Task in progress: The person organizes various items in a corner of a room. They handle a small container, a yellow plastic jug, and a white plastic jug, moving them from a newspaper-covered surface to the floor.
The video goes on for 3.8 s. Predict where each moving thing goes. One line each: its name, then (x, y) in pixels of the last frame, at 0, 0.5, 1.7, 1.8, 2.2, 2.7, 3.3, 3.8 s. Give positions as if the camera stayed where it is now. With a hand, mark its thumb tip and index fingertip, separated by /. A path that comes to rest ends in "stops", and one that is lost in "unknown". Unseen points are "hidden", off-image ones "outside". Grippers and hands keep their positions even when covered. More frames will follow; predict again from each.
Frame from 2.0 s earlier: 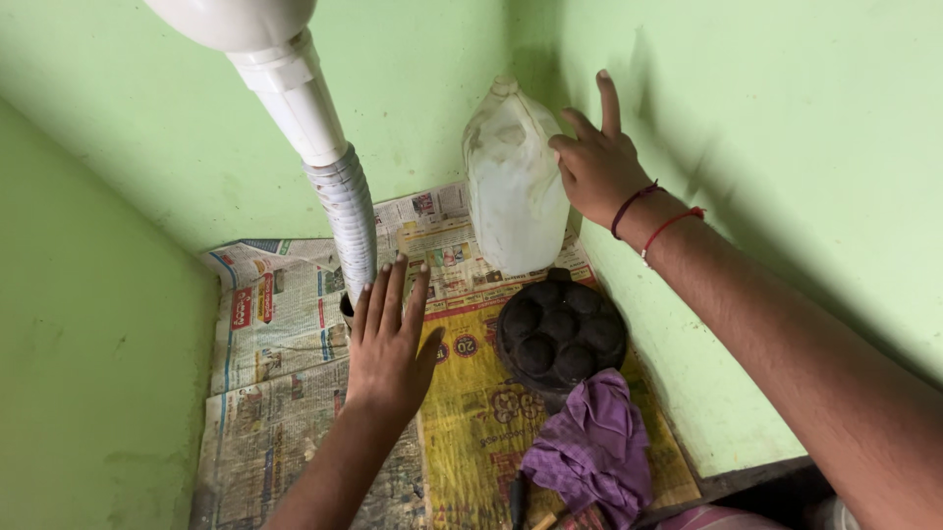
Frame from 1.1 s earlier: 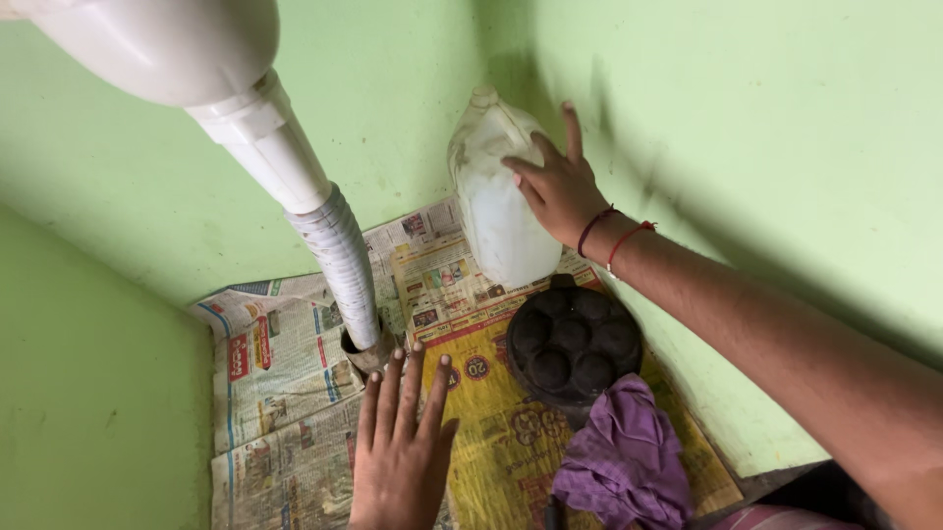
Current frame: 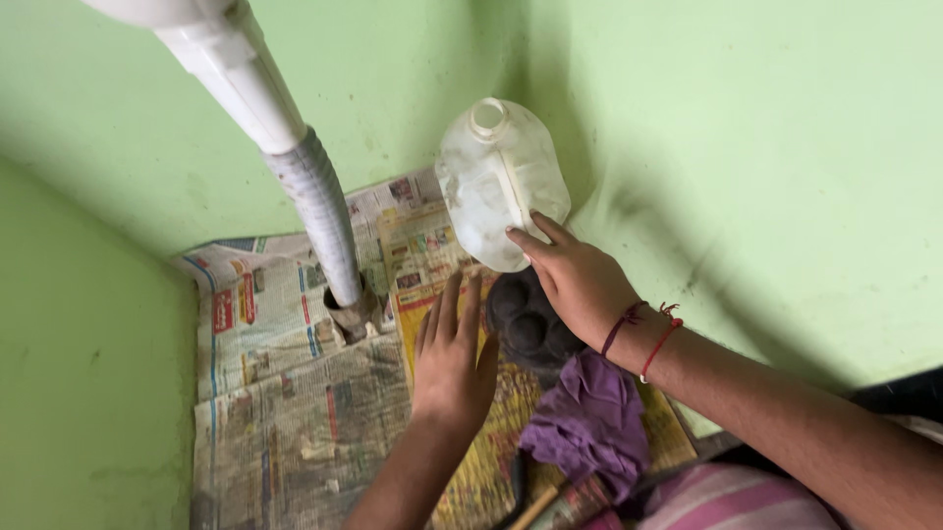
white plastic jug without cap: (502, 187) (467, 228) (432, 316) (437, 329) (457, 403) (470, 475) (478, 457) (476, 445)
left hand: (492, 339)/(470, 273) (495, 335)/(504, 266) (459, 414)/(473, 348) (459, 424)/(476, 356) (474, 491)/(491, 416) outside/(505, 470) outside/(502, 475) outside/(525, 455)
right hand: (535, 262)/(515, 235) (538, 335)/(512, 306) (505, 432)/(482, 394) (504, 446)/(482, 411) (527, 517)/(503, 482) outside outside/(530, 524) (597, 495)/(556, 459)

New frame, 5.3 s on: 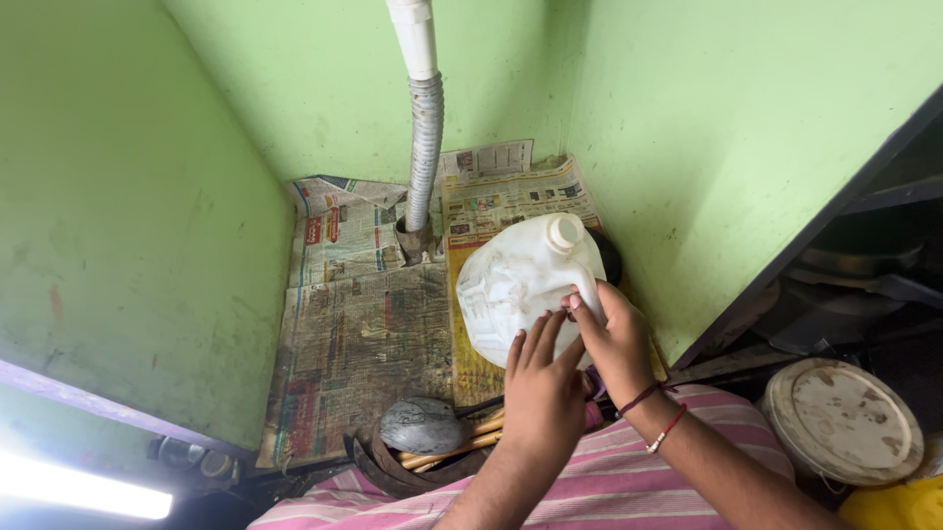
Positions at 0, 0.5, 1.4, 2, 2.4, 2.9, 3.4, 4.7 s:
white plastic jug without cap: (526, 290) (531, 300) (537, 321) (550, 335) (551, 342) (557, 339) (562, 350) (723, 421)
left hand: (569, 380)/(584, 328) (463, 358)/(443, 323) (411, 360)/(417, 349) (423, 372)/(421, 349) (429, 379)/(422, 354) (438, 377)/(426, 350) (437, 387)/(427, 361) (574, 433)/(573, 395)
right hand: (575, 298)/(570, 294) (583, 299)/(576, 292) (652, 316)/(635, 306) (669, 340)/(654, 330) (673, 347)/(657, 337) (682, 345)/(668, 330) (687, 355)/(672, 343) (900, 460)/(881, 442)

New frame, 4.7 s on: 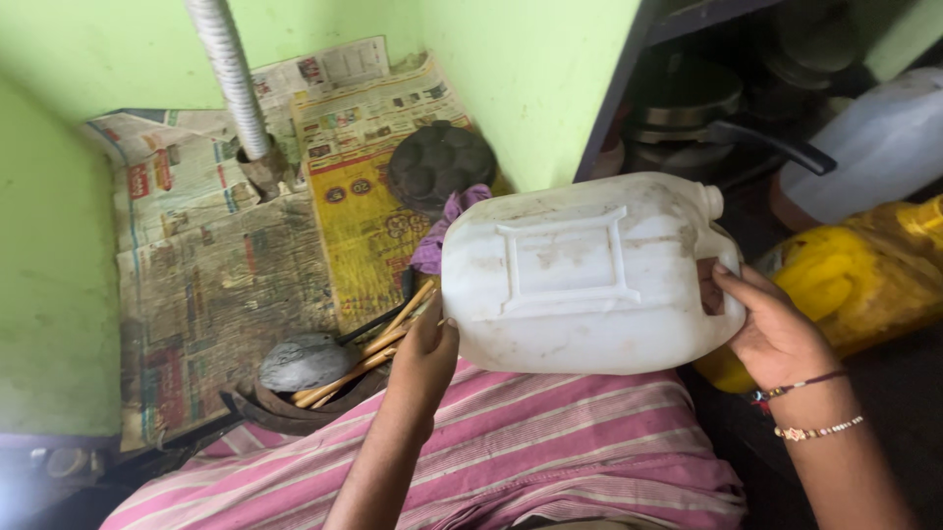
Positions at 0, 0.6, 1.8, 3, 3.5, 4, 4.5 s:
white plastic jug without cap: (586, 275) (668, 258) (795, 217) (774, 185) (788, 178) (783, 174) (778, 172)
left hand: (456, 320)/(453, 287) (516, 309)/(519, 270) (597, 317)/(601, 262) (665, 295)/(664, 204) (670, 288)/(669, 195) (661, 281)/(669, 193) (659, 279)/(662, 190)
right hand: (721, 271)/(708, 261) (822, 250)/(805, 237) outside (850, 123)/(878, 76) (854, 126)/(898, 73) (772, 229)/(858, 183) (744, 255)/(828, 221)

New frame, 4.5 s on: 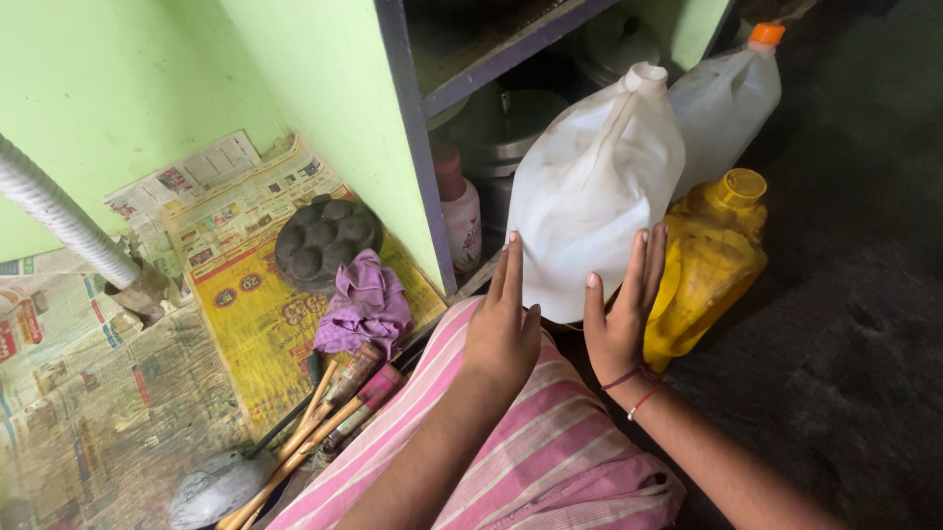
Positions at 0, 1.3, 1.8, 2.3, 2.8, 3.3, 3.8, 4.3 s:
white plastic jug without cap: (594, 199) (565, 263) stops
left hand: (533, 313)/(507, 235) (461, 325)/(438, 268) (358, 363)/(332, 313) (274, 422)/(231, 385) (229, 442)/(184, 403) (210, 453)/(176, 420) (178, 454)/(171, 431) (201, 436)/(196, 415)
right hand: (592, 275)/(643, 231) (525, 313)/(514, 286) (458, 318)/(438, 295) (393, 343)/(373, 322) (366, 335)/(358, 326) (389, 334)/(380, 330) (390, 325)/(382, 312) (362, 336)/(356, 303)

